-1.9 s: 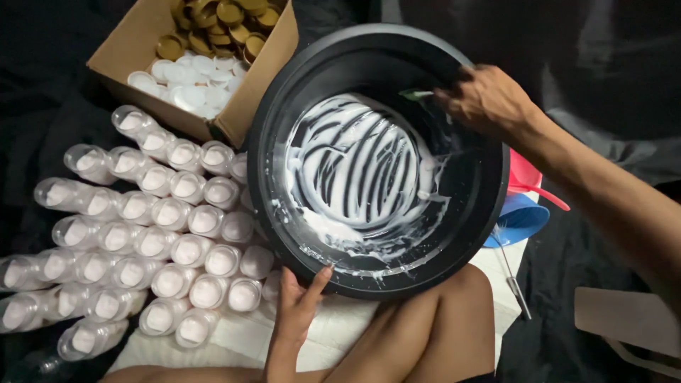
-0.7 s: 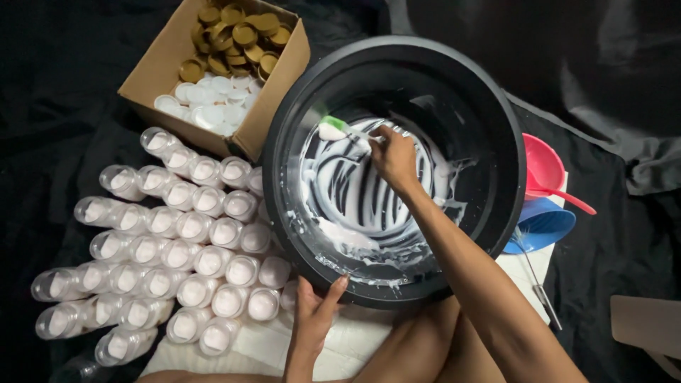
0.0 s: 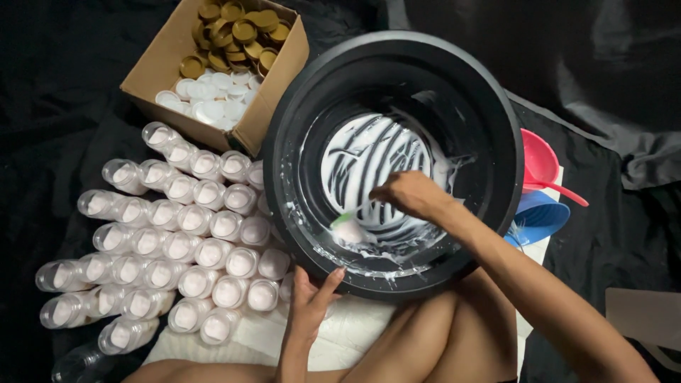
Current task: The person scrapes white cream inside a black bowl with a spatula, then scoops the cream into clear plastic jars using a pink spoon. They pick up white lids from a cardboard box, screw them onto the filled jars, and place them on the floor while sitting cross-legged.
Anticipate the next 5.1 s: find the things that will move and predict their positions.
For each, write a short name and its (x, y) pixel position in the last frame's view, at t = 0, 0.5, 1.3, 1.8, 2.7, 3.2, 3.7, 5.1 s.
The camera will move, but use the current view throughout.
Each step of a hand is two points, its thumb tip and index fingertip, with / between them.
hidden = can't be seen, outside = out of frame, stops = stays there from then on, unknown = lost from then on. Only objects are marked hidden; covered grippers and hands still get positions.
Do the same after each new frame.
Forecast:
green-tipped spatula: (358, 213) (379, 124) (408, 129) (397, 146) (441, 211) (451, 161) (425, 184) (338, 181)
left hand: (340, 271)/(322, 246) (341, 272)/(324, 250) (345, 274)/(329, 255) (346, 275)/(330, 249) (350, 277)/(336, 256) (348, 278)/(336, 267) (346, 275)/(332, 253) (345, 279)/(329, 256)
right hand: (374, 200)/(371, 194) (397, 148)/(398, 142) (428, 148)/(431, 140) (424, 160)/(418, 147) (465, 205)/(465, 207) (473, 168)/(466, 160) (461, 200)/(452, 192) (360, 182)/(356, 174)

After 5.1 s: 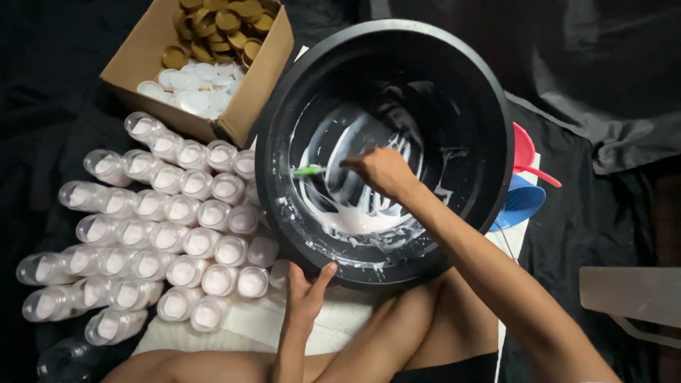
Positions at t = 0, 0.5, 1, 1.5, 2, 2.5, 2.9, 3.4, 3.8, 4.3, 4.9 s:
green-tipped spatula: (325, 168) (432, 196) (418, 192) (429, 156) (421, 162) (421, 138) (391, 189) (427, 164) (432, 172) (424, 194) (426, 218)
right hand: (346, 169)/(342, 162) (442, 194)/(452, 193) (433, 200)/(434, 189) (453, 182)/(450, 163) (431, 183)/(430, 177) (438, 168)/(438, 154) (415, 196)/(407, 187) (450, 178)/(446, 171) (457, 190)/(455, 186) (445, 201)/(439, 200) (452, 230)/(441, 222)

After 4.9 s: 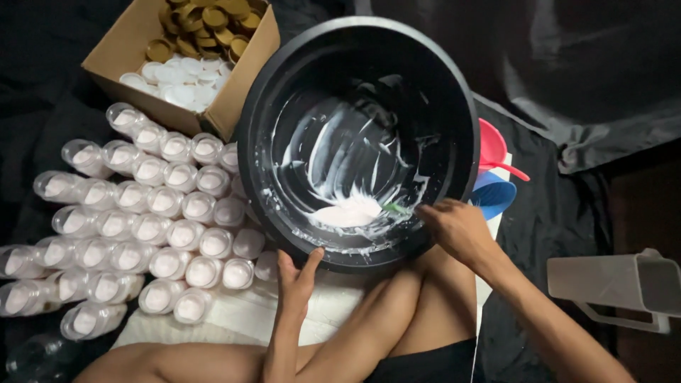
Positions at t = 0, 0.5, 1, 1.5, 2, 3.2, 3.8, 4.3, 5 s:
large black plastic bowl: (358, 145) (356, 146) (343, 141) (343, 142) (343, 141) (363, 139) (368, 139) (370, 137) (378, 135)
green-tipped spatula: (408, 211) (408, 202) (513, 220) (477, 220) stops
pink plastic spoon: (498, 165) (498, 165) (498, 165) (498, 165) (491, 160) (395, 167) (365, 190) (398, 177) (371, 198)
left hand: (319, 248)/(302, 227) (318, 250)/(294, 228) (310, 248)/(289, 232) (309, 246)/(279, 220) (307, 242)/(284, 223) (317, 241)/(297, 226) (313, 247)/(293, 226) (315, 248)/(292, 225) (324, 246)/(307, 228)
right hand: (431, 221)/(421, 213) (436, 210)/(431, 202) (546, 243)/(544, 244) (515, 229)/(521, 222) (495, 164)/(506, 170) (401, 174)/(405, 170) (379, 191)/(374, 188) (413, 187)/(412, 181) (398, 197)/(393, 200)

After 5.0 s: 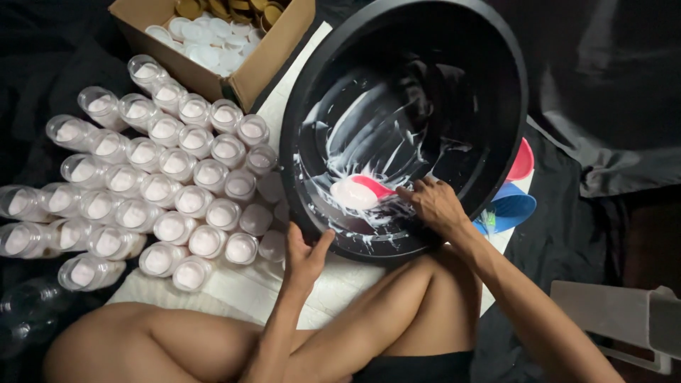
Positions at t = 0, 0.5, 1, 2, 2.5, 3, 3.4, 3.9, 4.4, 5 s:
large black plastic bowl: (403, 128) (409, 125) (385, 140) (373, 137) stops
pink plastic spoon: (385, 191) (364, 185) (390, 172) (418, 160) (429, 155) (435, 180) (454, 150) (456, 136) (464, 128) (468, 117)
clear plastic jar: (18, 332) (18, 332) (18, 332) (11, 325) (138, 277) (363, 186) (355, 156) (374, 153) stops
left hand: (331, 234)/(316, 213) (338, 220)/(321, 201) (322, 213)/(280, 187) (51, 311)/outside (200, 276)/(147, 234) (380, 208)/(362, 164) (370, 178)/(362, 134) (391, 175)/(381, 132) stops
right hand: (413, 195)/(406, 197) (395, 191)/(381, 184) (424, 182)/(408, 173) unknown

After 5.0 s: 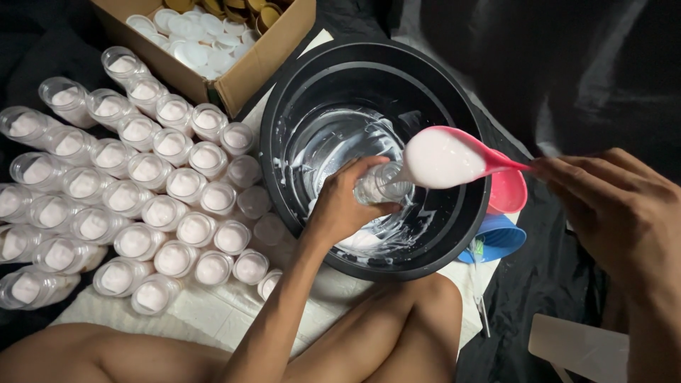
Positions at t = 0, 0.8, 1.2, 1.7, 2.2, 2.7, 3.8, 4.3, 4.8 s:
pink plastic spoon: (490, 161) (493, 155) (494, 155) (495, 157) (480, 164) (475, 169) (393, 181) (369, 195) (343, 215)
clear plastic jar: (381, 185) (379, 186) (377, 189) (377, 188) (378, 190) (378, 190) (321, 158) (321, 190) (309, 225)
left hand: (398, 208)/(387, 160) (399, 208)/(386, 163) (398, 211)/(385, 166) (398, 210)/(384, 163) (402, 211)/(385, 161) (403, 211)/(384, 161) (351, 169)/(311, 136) (342, 199)/(305, 167) (331, 226)/(294, 198)
right hand: (544, 177)/(532, 161) (550, 172)/(537, 157) (554, 170)/(541, 158) (557, 173)/(542, 157) (543, 175)/(527, 172) (533, 176)/(521, 179) (426, 197)/(414, 188) (382, 206)/(381, 205) (357, 224)/(354, 217)

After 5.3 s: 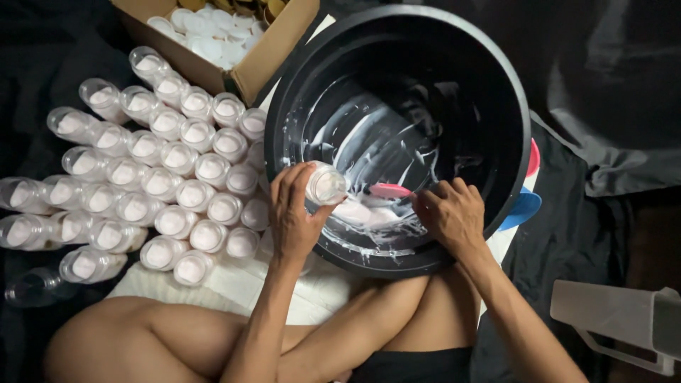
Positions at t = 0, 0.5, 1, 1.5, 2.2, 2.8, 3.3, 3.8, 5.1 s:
large black plastic bowl: (397, 140) (390, 134) (391, 136) (391, 134) (382, 132) stops
pink plastic spoon: (404, 191) (399, 207) (359, 195) (388, 167) (449, 142) (446, 140) (444, 142) (439, 147) (439, 150)
clear plastic jar: (323, 187) (329, 187) (330, 191) (326, 164) (373, 164) (368, 163) stops
left hand: (345, 195)/(314, 167) (346, 195)/(317, 167) (347, 195)/(318, 170) (352, 175)/(317, 145) (392, 190)/(368, 144) (391, 185)/(360, 142) stops
right hand: (417, 201)/(423, 200) (413, 212)/(426, 218) (366, 191)/(375, 207) (403, 166)/(405, 187) (479, 137)/(477, 162) (466, 146)/(479, 166) (462, 156)/(482, 167) (453, 163)/(470, 171) (463, 145)/(460, 176)

